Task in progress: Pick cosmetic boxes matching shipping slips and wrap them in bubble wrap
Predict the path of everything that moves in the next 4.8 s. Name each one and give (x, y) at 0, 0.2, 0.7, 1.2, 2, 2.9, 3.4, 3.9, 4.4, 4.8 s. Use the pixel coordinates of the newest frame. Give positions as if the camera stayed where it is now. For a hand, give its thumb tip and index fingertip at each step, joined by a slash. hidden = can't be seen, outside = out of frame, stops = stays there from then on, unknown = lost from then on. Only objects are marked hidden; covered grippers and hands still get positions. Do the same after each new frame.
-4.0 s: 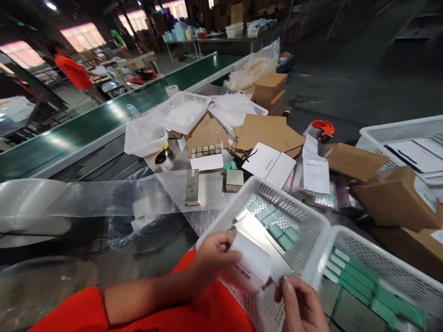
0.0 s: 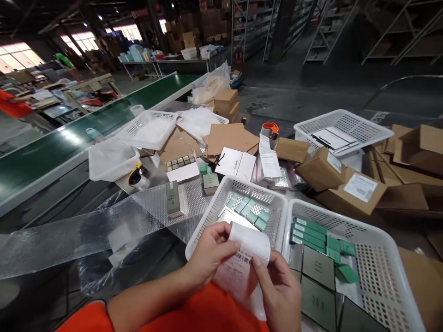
white shipping slip: (244, 255) (249, 256) (248, 260) (249, 266) (252, 266) (233, 260) (242, 271) (234, 270) stops
green cosmetic box with barcode label: (346, 273) (346, 273) (346, 273) (346, 273) (346, 273) (364, 278) outside (330, 327) (312, 313) (294, 300)
left hand: (245, 244)/(236, 241) (250, 245)/(242, 242) (246, 252)/(238, 249) (250, 262)/(240, 256) (256, 264)/(247, 259) (229, 250)/(224, 249) (240, 263)/(235, 259) (232, 262)/(227, 261) (234, 267)/(228, 264) (232, 267)/(226, 263)
right hand: (254, 257)/(252, 256) (259, 259)/(257, 262) (255, 266)/(254, 268) (258, 273)/(256, 273) (264, 278)/(260, 275) (351, 274)/(368, 280) outside/(342, 305) outside/(329, 302) (326, 326)/(306, 289) (307, 312)/(290, 278)

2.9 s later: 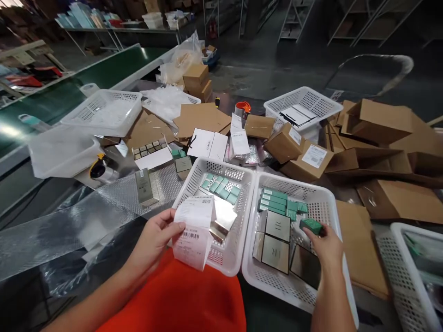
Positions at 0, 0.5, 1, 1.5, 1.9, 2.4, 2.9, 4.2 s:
white shipping slip: (194, 231) (202, 237) (194, 238) (195, 240) (192, 240) (195, 240) stops
green cosmetic box with barcode label: (311, 226) (291, 269) (274, 266) (263, 259) (250, 253) (247, 249) (246, 246) (245, 243)
left hand: (189, 222)/(186, 222) (199, 231)/(196, 229) (191, 232)/(188, 232) (191, 235)/(187, 234) (190, 236)/(186, 234) (192, 237)/(188, 234) (194, 235)/(189, 233) (195, 234)/(190, 233)
right hand: (302, 225)/(314, 227) (301, 280)/(286, 248) (287, 279)/(274, 248) (270, 266)/(260, 242) (257, 259)/(248, 236) (253, 255)/(244, 233) (252, 250)/(244, 231) (249, 247)/(242, 229)

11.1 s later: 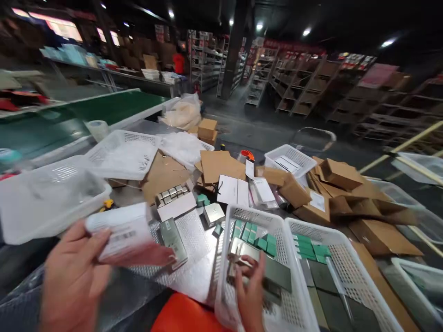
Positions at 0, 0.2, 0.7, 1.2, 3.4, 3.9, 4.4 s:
white shipping slip: (126, 236) (211, 241) (246, 264) (232, 249) (257, 262) (246, 248) (264, 277)
left hand: (131, 221)/(121, 216) (207, 226)/(200, 218) (243, 214)/(233, 206) (222, 194)/(214, 191) (244, 222)/(248, 216) (244, 236)/(245, 230) (275, 298)/(275, 291)
right hand: (241, 268)/(261, 252) (248, 276)/(253, 248) (248, 305)/(240, 285) (251, 321)/(243, 309) unknown

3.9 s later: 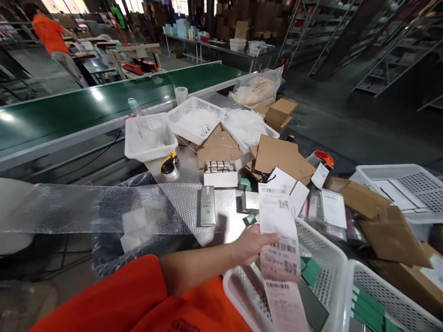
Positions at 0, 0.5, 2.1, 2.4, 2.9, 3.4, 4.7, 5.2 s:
white shipping slip: (280, 251) (288, 291) (233, 233) (235, 240) (245, 239) (247, 241) (187, 193) (174, 180)
left hand: (285, 238)/(286, 233) (299, 321)/(298, 315) (232, 253)/(237, 251) (229, 265)/(236, 261) (235, 244)/(232, 245) (238, 246)/(234, 246) (182, 195)/(186, 196) (170, 182)/(172, 185)

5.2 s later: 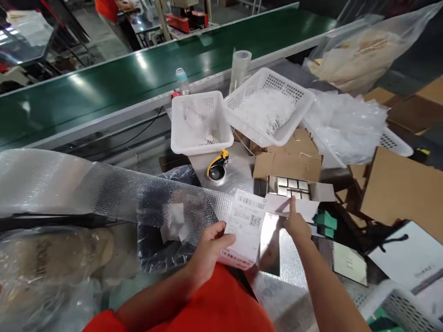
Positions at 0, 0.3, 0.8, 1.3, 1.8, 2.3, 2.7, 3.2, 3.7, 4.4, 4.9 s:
white shipping slip: (244, 228) (255, 232) (264, 238) (283, 251) (281, 259) (280, 260) (280, 260) (265, 248) (269, 244) (273, 238) (273, 240)
bundle of small green boxes: (325, 224) (325, 224) (325, 224) (325, 224) (325, 224) (325, 224) (325, 224) (325, 224) (325, 224) (323, 221) (399, 298)
left hand: (239, 235)/(238, 235) (246, 237)/(243, 241) (254, 245)/(251, 250) (267, 262)/(261, 263) (267, 268)/(260, 267) (266, 269)/(258, 269) (267, 268)/(261, 269) (256, 255)/(250, 254) (265, 253)/(259, 250) (271, 247)/(263, 245) (268, 246)/(264, 245)
right hand: (288, 216)/(295, 197) (290, 219)/(294, 197) (291, 218)/(298, 206) (285, 271)/(281, 279) (285, 277)/(278, 280) (283, 277)/(276, 280) (284, 279)/(276, 280) (292, 272)/(283, 273) (306, 275)/(324, 275) (329, 229)/(328, 216) (401, 300)/(377, 277)

